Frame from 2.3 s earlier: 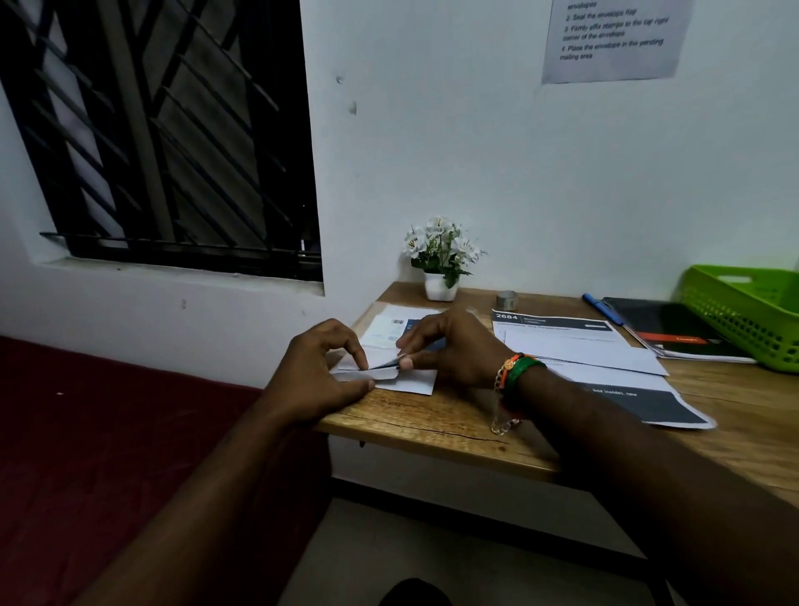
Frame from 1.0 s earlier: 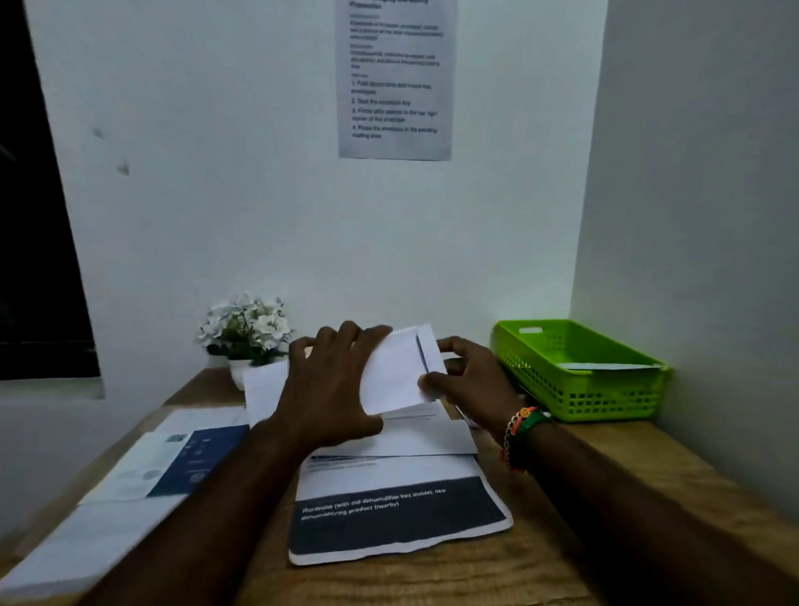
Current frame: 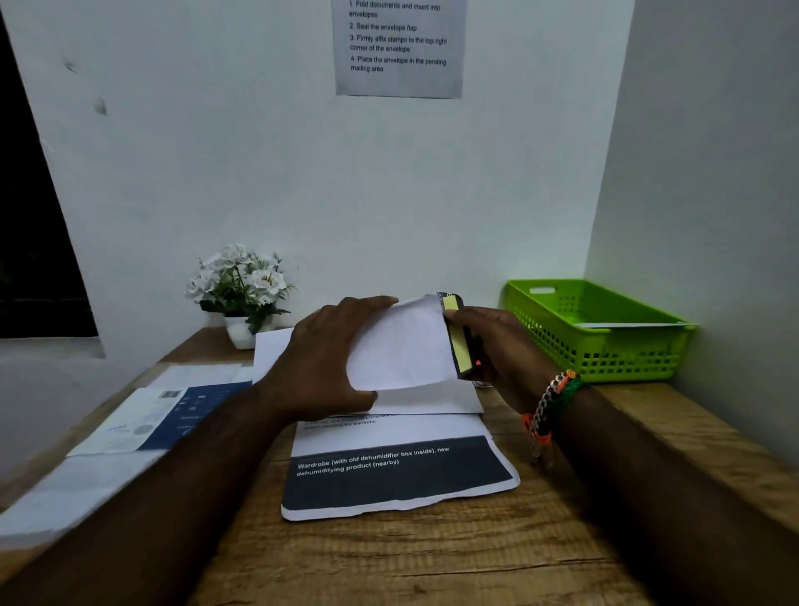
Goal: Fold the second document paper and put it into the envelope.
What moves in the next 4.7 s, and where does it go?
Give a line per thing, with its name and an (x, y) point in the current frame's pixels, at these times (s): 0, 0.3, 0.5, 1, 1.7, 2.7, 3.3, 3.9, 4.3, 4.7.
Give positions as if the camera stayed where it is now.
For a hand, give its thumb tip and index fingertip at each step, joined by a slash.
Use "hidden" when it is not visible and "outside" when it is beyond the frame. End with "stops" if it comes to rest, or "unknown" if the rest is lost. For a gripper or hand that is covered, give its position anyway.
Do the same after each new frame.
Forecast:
white envelope: (372, 350) (374, 352) (373, 352) (381, 354) (380, 361) (311, 349) (297, 343) (301, 341) (333, 354) (330, 353)
folded white document: (406, 400) (406, 400) (406, 400) (406, 400) (406, 400) (406, 400) (433, 367) (448, 321) (453, 347) (447, 337)
left hand: (374, 396)/(391, 302) (377, 402)/(393, 305) (375, 400)/(395, 305) (405, 408)/(400, 304) (412, 416)/(408, 311) (340, 396)/(344, 309) (331, 396)/(329, 297) (336, 392)/(328, 292) (363, 405)/(363, 303) (359, 400)/(357, 297)
right hand: (443, 312)/(439, 325) (445, 305)/(432, 318) (439, 322)/(433, 328) (436, 344)/(430, 325) (428, 368)/(421, 333) (448, 357)/(460, 359) (480, 345)/(479, 339) (504, 309)/(503, 301) (484, 319)/(479, 313) (494, 311)/(489, 305)

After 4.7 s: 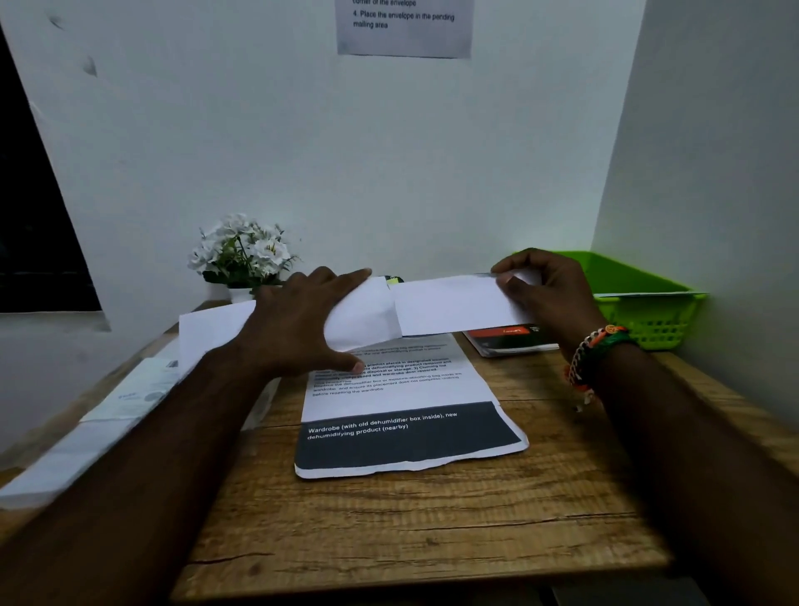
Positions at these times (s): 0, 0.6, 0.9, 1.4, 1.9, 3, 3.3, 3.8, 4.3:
white envelope: (337, 321) (353, 320) (359, 317) (381, 328) (291, 330) (396, 231) (399, 255) (365, 360) (353, 349)
folded white document: (456, 304) (443, 303) (428, 302) hidden hidden hidden hidden hidden hidden
left hand: (367, 368)/(363, 266) (381, 367)/(375, 268) (389, 360)/(381, 262) (407, 366)/(404, 269) (420, 363)/(405, 303) (413, 233)/(390, 227) (331, 222)/(321, 214) (278, 333)/(274, 319) (261, 339)/(260, 322)
right hand: (503, 279)/(498, 273) (478, 271)/(472, 270) (463, 276)/(440, 284) (423, 307)/(410, 331) (426, 307)/(442, 304) (423, 286)/(415, 260) (441, 278)/(437, 254) (427, 368)/(430, 348) (430, 381)/(426, 343)

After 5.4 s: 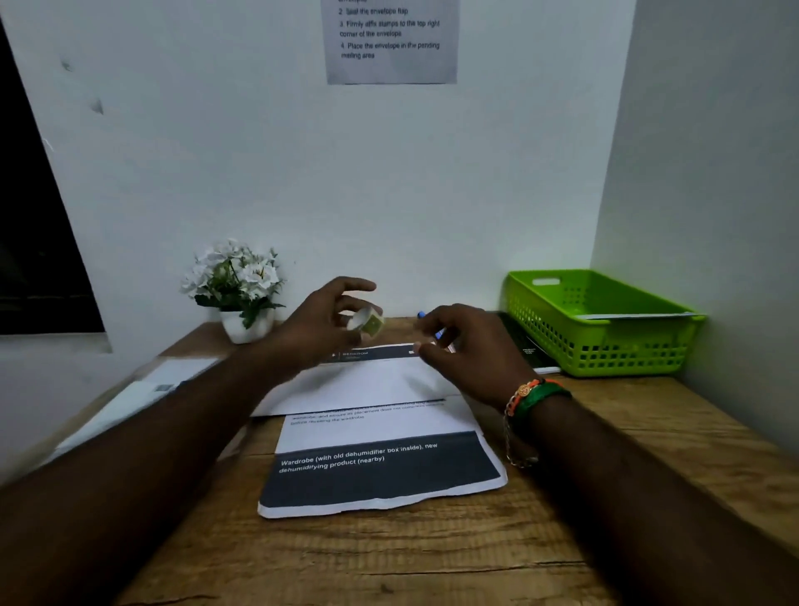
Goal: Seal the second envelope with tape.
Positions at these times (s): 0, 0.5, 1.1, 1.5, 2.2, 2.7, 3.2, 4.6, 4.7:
small roll of patterned tape: (366, 322) (380, 344) (377, 343) (378, 350) (385, 357) (387, 360) (390, 361) (315, 336) (315, 336)
left hand: (363, 343)/(373, 294) (388, 370)/(390, 302) (385, 365)/(382, 309) (388, 377)/(387, 304) (401, 381)/(395, 315) (392, 383)/(397, 316) (393, 386)/(400, 314) (404, 314)/(400, 333) (411, 316)/(406, 331)
right hand: (419, 346)/(419, 332) (386, 363)/(391, 325) (391, 366)/(395, 311) (386, 356)/(388, 327) (408, 329)/(405, 332) (423, 319)/(418, 324) (426, 318)/(421, 322) (431, 326)/(431, 328) (427, 331)/(424, 331)

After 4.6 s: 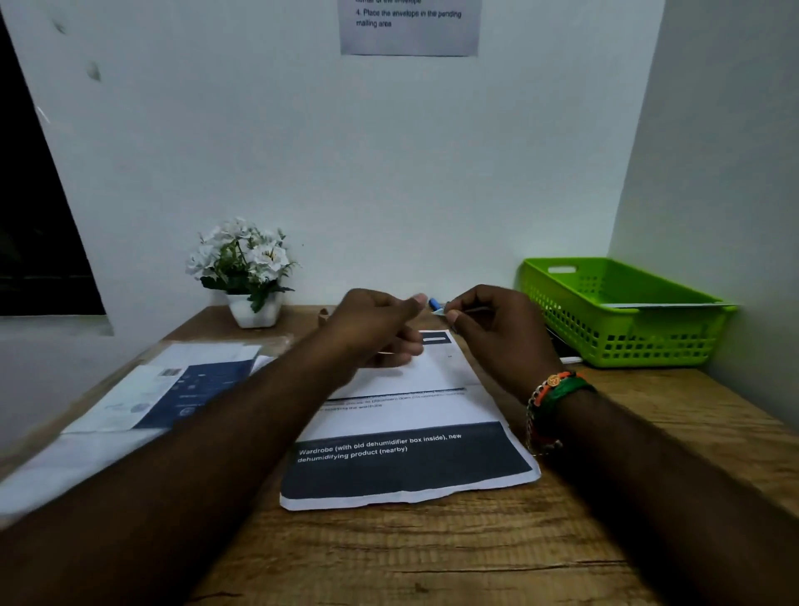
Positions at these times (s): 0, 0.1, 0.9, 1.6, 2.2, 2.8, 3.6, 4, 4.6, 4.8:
white envelope: (375, 380) (375, 380) (375, 380) (404, 371) (367, 408) (375, 414) stops
small stamp-like piece of tape: (437, 312) (432, 315) (434, 342) (468, 337) (461, 347) (441, 368) (438, 374) stops
left hand: (423, 299)/(418, 319) (431, 301)/(424, 317) (422, 340)/(430, 307) (425, 392)/(417, 331) (436, 406)/(428, 351) (448, 404)/(431, 363) stops
right hand: (451, 312)/(451, 315) (446, 318)/(444, 318) (447, 322)/(443, 322) (469, 333)/(469, 331) (467, 347)/(465, 344) (448, 367)/(446, 365) (440, 376)/(447, 369) stops

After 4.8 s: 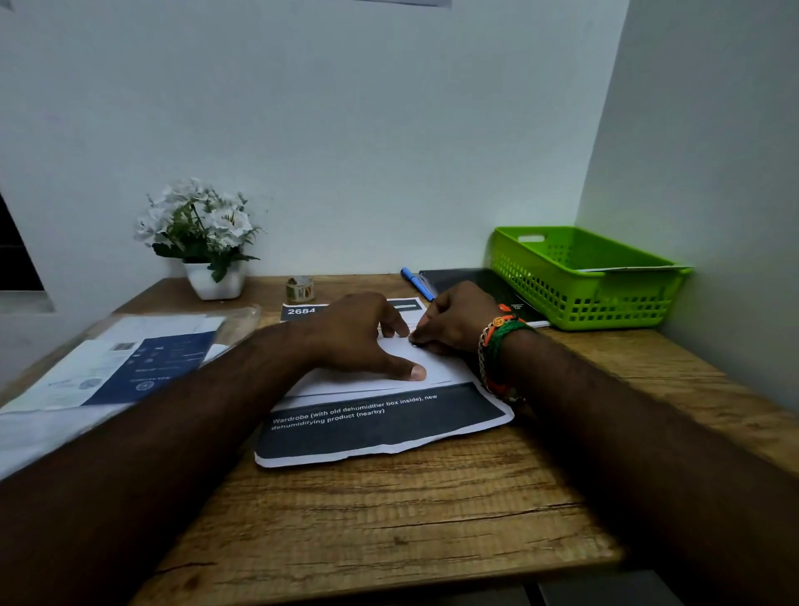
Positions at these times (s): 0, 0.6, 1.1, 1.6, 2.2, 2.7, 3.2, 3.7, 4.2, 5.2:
left hand: (423, 368)/(410, 329) (423, 368)/(410, 323) (422, 366)/(410, 328) (423, 368)/(407, 327) (423, 368)/(406, 325) (422, 368)/(403, 326) (422, 367)/(402, 324) (423, 369)/(402, 327) (422, 366)/(403, 325) (421, 371)/(398, 319)
right hand: (409, 342)/(421, 332) (442, 320)/(425, 319) (468, 328)/(436, 344) (453, 332)/(413, 346) (413, 332)/(425, 335) (427, 335)/(440, 338) (416, 345)/(438, 346) (413, 344)/(432, 346) (423, 328)/(443, 331) (417, 324)/(430, 339)

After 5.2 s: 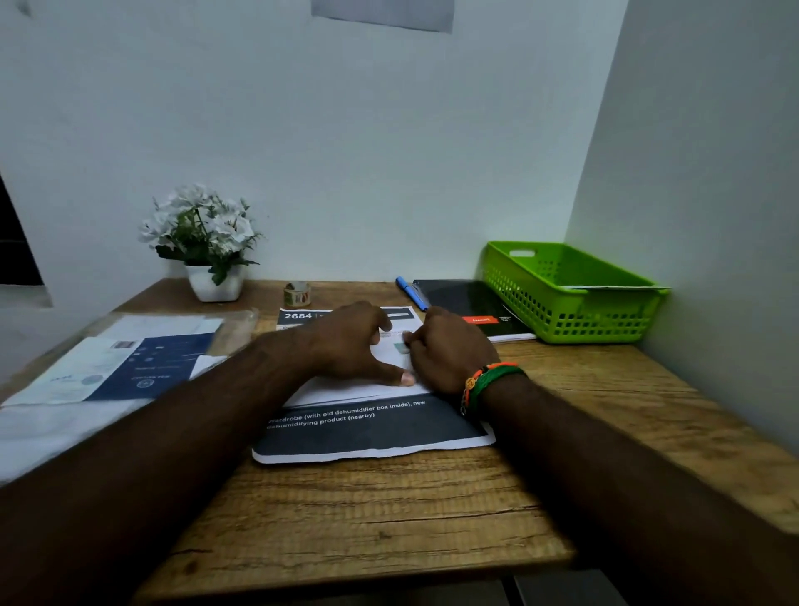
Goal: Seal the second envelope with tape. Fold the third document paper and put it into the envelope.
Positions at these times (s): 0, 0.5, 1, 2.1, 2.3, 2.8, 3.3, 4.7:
white envelope: (343, 389) (327, 370) (312, 336) (633, 278) (624, 277) (590, 272) stops
small stamp-like piece of tape: (402, 347) (405, 347) (410, 321) hidden hidden hidden hidden hidden
left hand: (410, 378)/(390, 327) (300, 321)/(253, 316) (229, 296)/(201, 273) (575, 335)/(564, 275) (573, 336)/(565, 277) (487, 321)/(469, 285) (324, 349)/(312, 300) (336, 343)/(336, 337)
right hand: (409, 332)/(420, 348) (434, 317)/(429, 334) (412, 333)/(420, 316) (668, 285)/(689, 295) (649, 316)/(649, 283) (598, 312)/(580, 296) (402, 315)/(406, 293) (387, 346)/(376, 338)

